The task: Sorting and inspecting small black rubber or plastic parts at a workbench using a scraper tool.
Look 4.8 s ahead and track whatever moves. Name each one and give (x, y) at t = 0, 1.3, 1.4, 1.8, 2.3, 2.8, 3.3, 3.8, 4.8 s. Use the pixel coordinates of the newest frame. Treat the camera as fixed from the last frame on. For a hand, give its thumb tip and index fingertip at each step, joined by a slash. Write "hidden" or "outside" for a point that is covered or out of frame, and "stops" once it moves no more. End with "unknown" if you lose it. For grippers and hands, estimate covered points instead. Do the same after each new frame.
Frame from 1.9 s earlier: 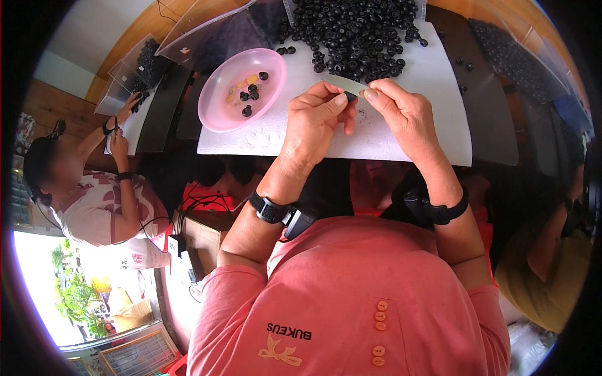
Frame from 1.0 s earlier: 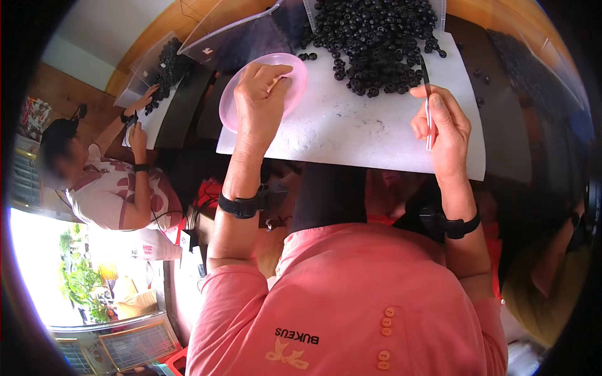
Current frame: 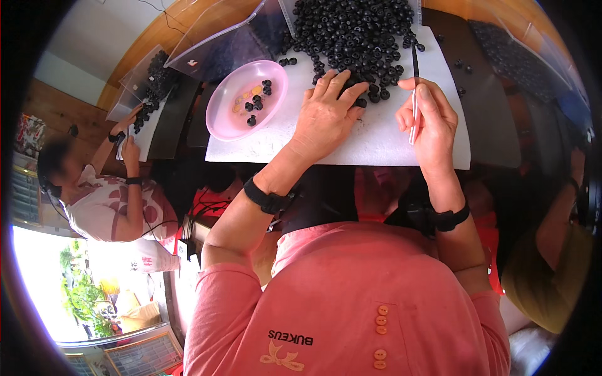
small metal scraper knife: (417, 89) (393, 90) (394, 89) (374, 97) (369, 101) (364, 102) (361, 103) (360, 105) (381, 91)
small black round part: hidden (323, 109) (325, 108) (327, 108) (339, 110) (346, 107) (344, 108) (343, 111) (297, 87)
left hand: (359, 110)/(365, 84) (320, 116)/(321, 103) (321, 115)/(322, 103) (328, 116)/(326, 106) (336, 116)/(341, 106) (338, 109)/(342, 105) (335, 106)/(340, 105) (337, 108)/(346, 90) (295, 93)/(298, 74)
right hand: (423, 88)/(405, 82) (400, 93)/(387, 89) (400, 93)/(387, 89) (380, 102)/(376, 96) (373, 105)/(372, 100) (367, 106)/(370, 103) (365, 105)/(369, 101) (364, 109)/(367, 105) (389, 98)/(381, 94)

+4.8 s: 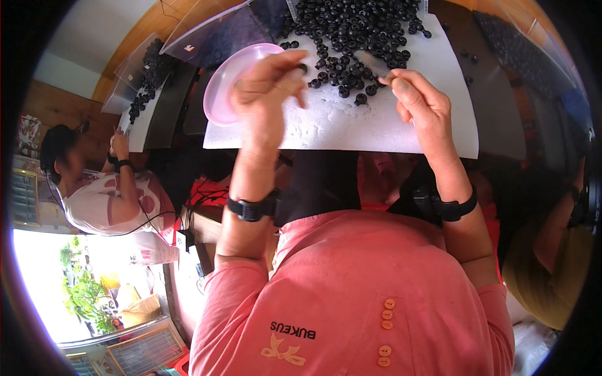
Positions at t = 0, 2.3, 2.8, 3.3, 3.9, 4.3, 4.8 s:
small metal scraper knife: (388, 74) (371, 89) (371, 88) (368, 89) (366, 94) (399, 78) (402, 75)
small black round part: hidden (352, 95) (349, 94) (349, 95) (345, 100) (269, 69) (272, 86)
left hand: (299, 75)/(302, 55) (346, 93)/(354, 75) (344, 93)/(354, 76) (343, 93)/(355, 76) (341, 93)/(353, 79) (267, 72)/(270, 59) (346, 90)/(335, 86)
right hand: (397, 81)/(388, 78) (375, 91)/(377, 92) (375, 90)/(377, 91) (374, 90)/(375, 91) (371, 94)/(373, 95) (409, 75)/(395, 74) (413, 78)/(398, 75)

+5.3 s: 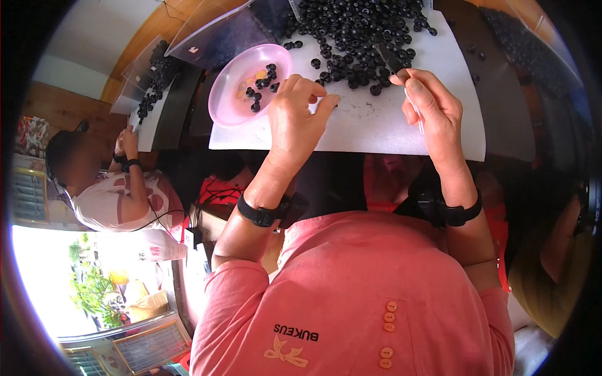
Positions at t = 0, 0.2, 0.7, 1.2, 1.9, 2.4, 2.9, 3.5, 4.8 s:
small metal scraper knife: (403, 76) (400, 76) (400, 77) (383, 80) (378, 83) (374, 85) (372, 88) (372, 91) (373, 96)
small black round part: hidden (325, 103) (338, 103) (342, 94) (350, 87) (348, 88) (347, 91) (345, 94) (345, 100)
left hand: (330, 100)/(324, 96) (337, 104)/(327, 100) (336, 115)/(333, 103) (344, 97)/(343, 92) (342, 86)/(349, 85) (337, 86)/(346, 83) (337, 91)/(341, 87) (340, 92)/(350, 75) (340, 96)/(349, 80)
right hand: (413, 80)/(400, 76) (409, 83)/(397, 75) (407, 81)/(396, 78) (388, 83)/(385, 85) (382, 86)/(383, 89) (379, 86)/(382, 90) (377, 89)/(381, 91) (375, 93)/(380, 96) (380, 97)/(381, 100)

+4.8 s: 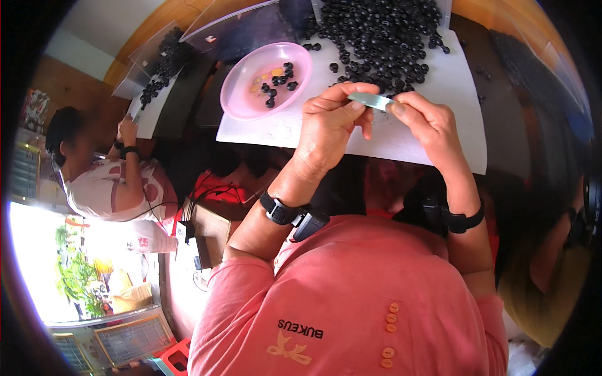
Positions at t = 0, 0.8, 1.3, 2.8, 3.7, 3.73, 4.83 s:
small metal scraper knife: (390, 105) (434, 89) (431, 90) (405, 90) (392, 97) stops
left hand: (361, 101)/(371, 87) (332, 64)/(339, 58) (334, 72)/(345, 68) (363, 97)/(371, 95) (357, 96)/(366, 92) (357, 96)/(365, 93) (361, 99)/(370, 96)
right hand: (398, 107)/(397, 110) (443, 93)/(427, 82) (439, 95)/(424, 84) (407, 97)/(406, 90) (398, 99)/(395, 102) (397, 99)/(394, 103) (394, 97)/(393, 112)

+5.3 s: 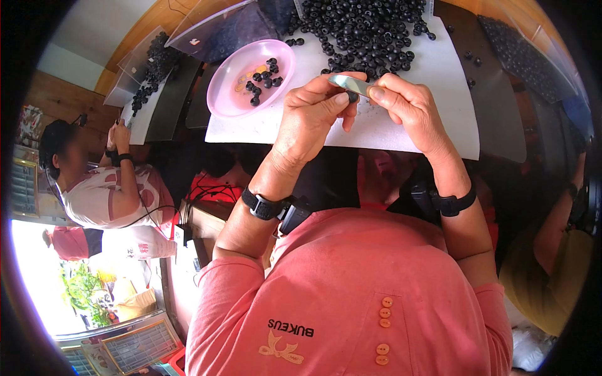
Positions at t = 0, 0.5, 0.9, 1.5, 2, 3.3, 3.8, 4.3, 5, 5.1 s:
small metal scraper knife: (370, 90) (370, 90) (369, 91) (369, 95) (374, 87) (417, 78) (387, 79) (372, 84) stops
left hand: (347, 95)/(360, 77) (349, 96)/(363, 75) (349, 95)/(363, 76) (350, 92)/(364, 82) (346, 90)/(357, 71) (320, 93)/(322, 84) (335, 95)/(340, 84) (332, 82)/(341, 82) (337, 83)/(347, 81) (337, 83)/(346, 83)
right hand: (375, 89)/(378, 104) (375, 89)/(381, 108) (375, 90)/(378, 107) (373, 94)/(377, 108) (380, 87)/(385, 108) (422, 79)/(412, 93) (392, 80)/(387, 88) (374, 88)/(382, 99) stops

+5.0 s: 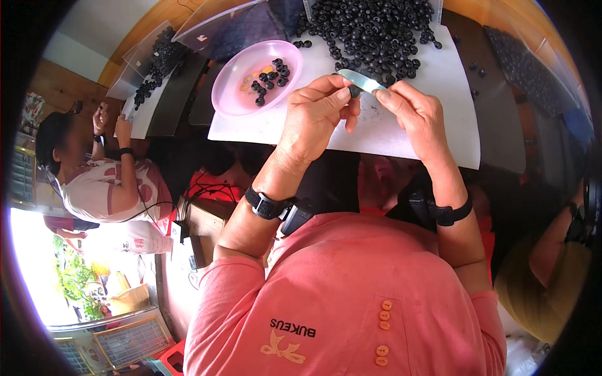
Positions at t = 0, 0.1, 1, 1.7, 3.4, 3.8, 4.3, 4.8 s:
small metal scraper knife: (378, 88) (378, 90) (376, 94) (422, 85) (393, 83) (378, 91) stops
small black round part: (354, 91) (353, 91) (352, 95) (269, 64) hidden hidden hidden hidden
left hand: (344, 88)/(354, 86) (344, 87)/(352, 88) (345, 89)/(359, 78) (268, 67)/(271, 55) (352, 98)/(356, 89) (349, 95)/(358, 91) (352, 97)/(357, 96) (353, 97)/(364, 82)
right hand: (381, 94)/(388, 108) (381, 94)/(388, 109) (380, 96)/(389, 112) (427, 87)/(413, 100) (400, 86)/(397, 102) (380, 93)/(391, 110) stops

